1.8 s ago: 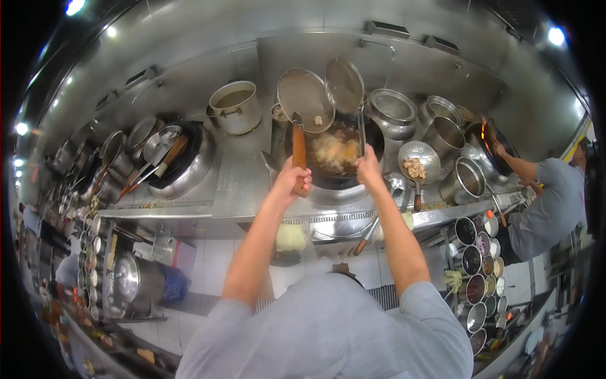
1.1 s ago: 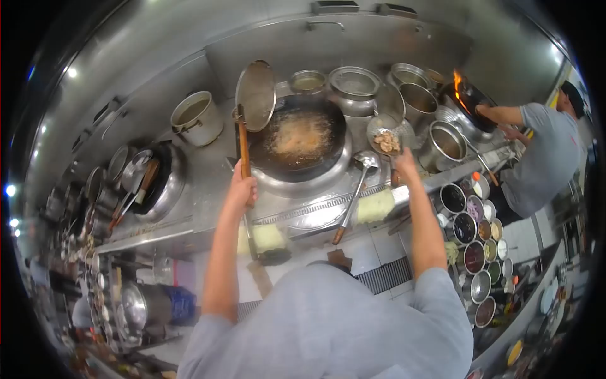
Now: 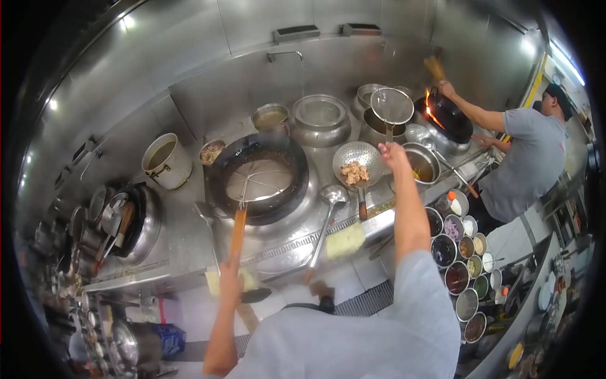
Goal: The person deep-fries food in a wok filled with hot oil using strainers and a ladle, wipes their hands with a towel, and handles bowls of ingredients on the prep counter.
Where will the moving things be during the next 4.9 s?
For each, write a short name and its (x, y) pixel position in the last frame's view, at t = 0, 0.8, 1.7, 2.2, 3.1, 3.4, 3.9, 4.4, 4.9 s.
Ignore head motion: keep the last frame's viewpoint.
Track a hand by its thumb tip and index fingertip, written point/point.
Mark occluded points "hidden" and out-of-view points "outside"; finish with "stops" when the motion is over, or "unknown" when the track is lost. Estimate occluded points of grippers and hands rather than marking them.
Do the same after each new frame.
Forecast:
perforated steel skimmer: (358, 165) (358, 170) (444, 289) hidden hidden hidden outside (378, 210) (352, 168)
fried meat pieces: (354, 172) (354, 176) (442, 295) hidden hidden hidden hidden hidden hidden
left hand: (241, 274)/(235, 250) (242, 282)/(232, 262) (303, 311)/(317, 300) (341, 344)/(352, 340) (329, 342)/(334, 341) (312, 340)/(317, 338) (303, 342)/(307, 337) (241, 340)/(245, 335) (218, 285)/(228, 282)
right hand: (386, 142)/(385, 141) (344, 199)/(344, 204) (402, 348)/(404, 346) outside unknown

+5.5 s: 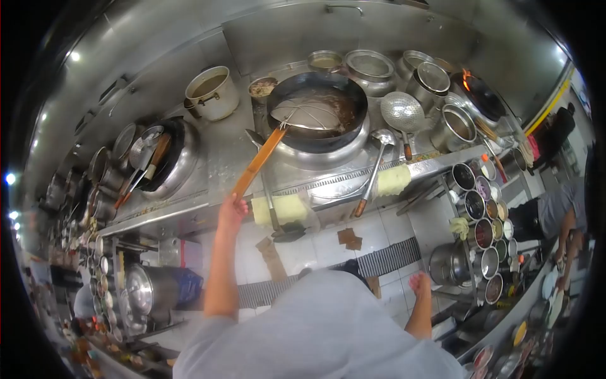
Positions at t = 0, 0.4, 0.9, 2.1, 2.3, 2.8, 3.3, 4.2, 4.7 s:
large mesh strainer with wooden handle: (303, 117) (309, 121) (326, 129) (308, 117) (312, 116) (312, 116) (312, 116) (300, 114) (292, 116)
steel bowl for flour-coated food: (461, 378) (461, 378) (461, 378) (461, 378) (461, 378) (460, 376) (459, 329) (363, 90) (366, 53)
left hand: (233, 192)/(239, 194) (227, 193)/(235, 190) (305, 268)/(301, 272) (246, 185)/(239, 173) (288, 204)/(286, 192) (366, 265)/(372, 254) (355, 257)/(363, 248) (233, 183)/(233, 178) (228, 191)/(230, 183)
right hand: (422, 270)/(419, 268) (401, 307)/(402, 306) (371, 345)/(367, 346) (386, 304)/(388, 303) (436, 325)/(436, 323) (455, 376)/(453, 370) (450, 340)/(454, 339) (374, 100)/(384, 91) (377, 64)/(380, 59)

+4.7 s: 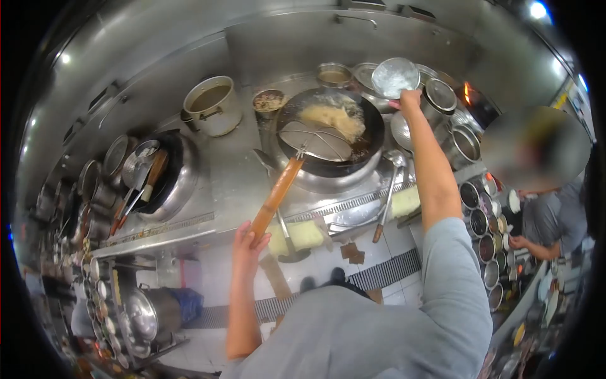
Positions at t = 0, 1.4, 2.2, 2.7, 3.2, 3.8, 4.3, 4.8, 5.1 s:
large mesh strainer with wooden handle: (314, 142) (363, 166) (363, 166) (320, 154) (310, 171) (324, 140) (321, 138) (318, 135) (319, 131)
steel bowl for flour-coated food: (396, 79) outside outside outside outside outside outside outside hidden
steel bowl of pale pink meat: (483, 377) (483, 377) (487, 373) (485, 364) (485, 364) (485, 364) (485, 364) (485, 364) hidden
left hand: (252, 230)/(251, 220) (302, 243)/(299, 233) (282, 227)/(285, 220) (276, 230)/(284, 222) (288, 251)/(291, 242) (294, 239)/(296, 236) (258, 229)/(266, 227) (250, 232)/(261, 226) (254, 281)/(250, 270)
right hand: (404, 91)/(406, 85) outside outside/(480, 377) outside/(481, 378) (448, 352)/(460, 346) (416, 324)/(425, 312) (398, 348)/(401, 342) (399, 350)/(402, 344) (400, 343)/(401, 336)

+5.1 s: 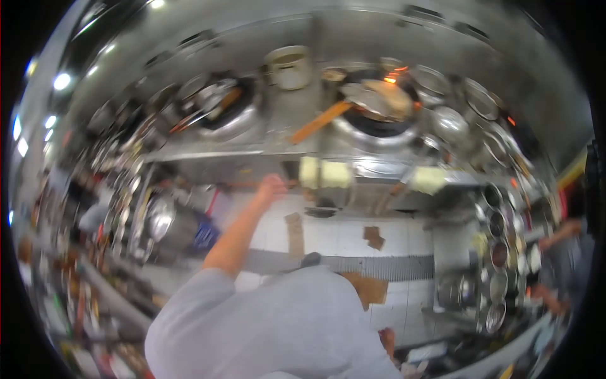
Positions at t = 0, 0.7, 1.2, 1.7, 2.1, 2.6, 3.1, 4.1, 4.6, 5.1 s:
left hand: (278, 178)/(279, 173) (224, 280)/(225, 277) (205, 282)/(204, 281) (212, 277)/(211, 276) (179, 246)/(179, 245) (164, 234)/(165, 235) (160, 222)/(161, 224) (187, 206)/(191, 204) (210, 215)/(216, 213) (256, 231)/(263, 230)
right hand: (386, 327)/(390, 322) (318, 245)/(319, 236) (221, 189)/(214, 181) (171, 163)/(165, 160) (164, 120)/(160, 116) (189, 99)/(187, 96) (186, 90)/(188, 89) (263, 211)/(272, 201) (271, 333)/(279, 338) (273, 350)/(282, 358)

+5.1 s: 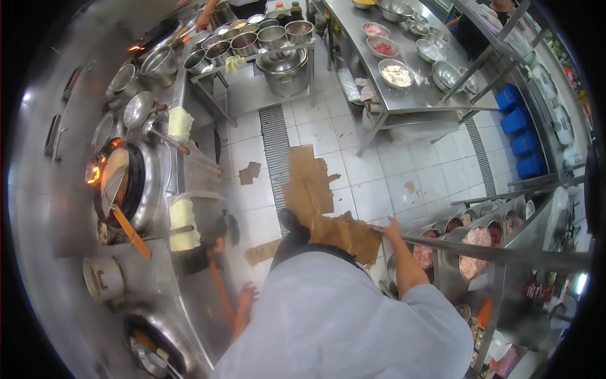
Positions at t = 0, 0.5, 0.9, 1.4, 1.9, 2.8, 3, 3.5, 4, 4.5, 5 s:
white towel: (366, 91) (366, 91) (366, 91) (361, 83) (349, 95) (195, 165) (211, 168) (215, 146) (218, 197) (212, 186) (220, 164)
left hand: (254, 285)/(252, 278) (242, 229)/(244, 227) (231, 225)/(231, 224) (231, 216)/(228, 220) (256, 211)/(254, 213) (198, 183)/(193, 179) (201, 144)/(192, 139) (155, 148)/(139, 140) (217, 170)/(210, 170) (213, 178)/(207, 172) (187, 196)/(186, 172)
right hand: (383, 225)/(388, 214) (378, 204)/(385, 196) (355, 108)/(362, 98) (360, 89)/(365, 92) (329, 110)/(329, 109) (203, 136)/(191, 135) (220, 161)/(217, 170) (206, 168)/(200, 176) (221, 168)/(206, 172) (191, 171)/(197, 189) (202, 184)/(181, 185)

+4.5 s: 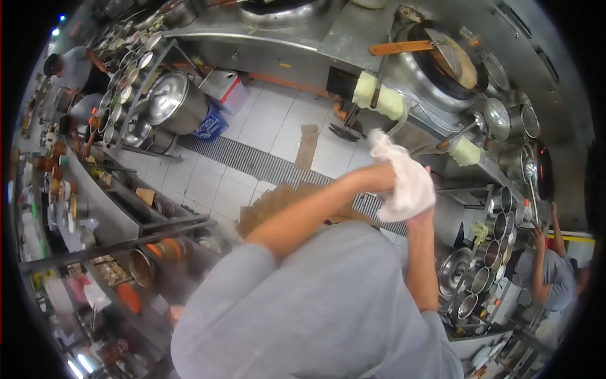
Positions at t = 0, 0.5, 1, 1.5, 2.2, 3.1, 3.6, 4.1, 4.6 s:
white towel: (405, 182) (428, 209) (448, 241) (435, 260) hidden hidden hidden hidden hidden
long steel ladle with wooden grip: (457, 135) (457, 135) (457, 135) (457, 135) (457, 135) (457, 135) (457, 135) (473, 135) (485, 162)
left hand: (411, 184)/(419, 180) (413, 150)/(432, 159) (450, 224)/(463, 214) (441, 233)/(434, 235) (310, 207)/(308, 202) (315, 169)/(317, 168) (317, 136)/(318, 133) (386, 91)/(387, 89) (405, 48)/(416, 38)
right hand: (430, 170)/(412, 165) (413, 176)/(426, 156) (414, 217)/(413, 210) (438, 238)/(444, 226) (390, 316)/(390, 316) (388, 244)/(390, 240) (435, 183)/(429, 184) (462, 140)/(459, 144) (463, 180)/(462, 185)

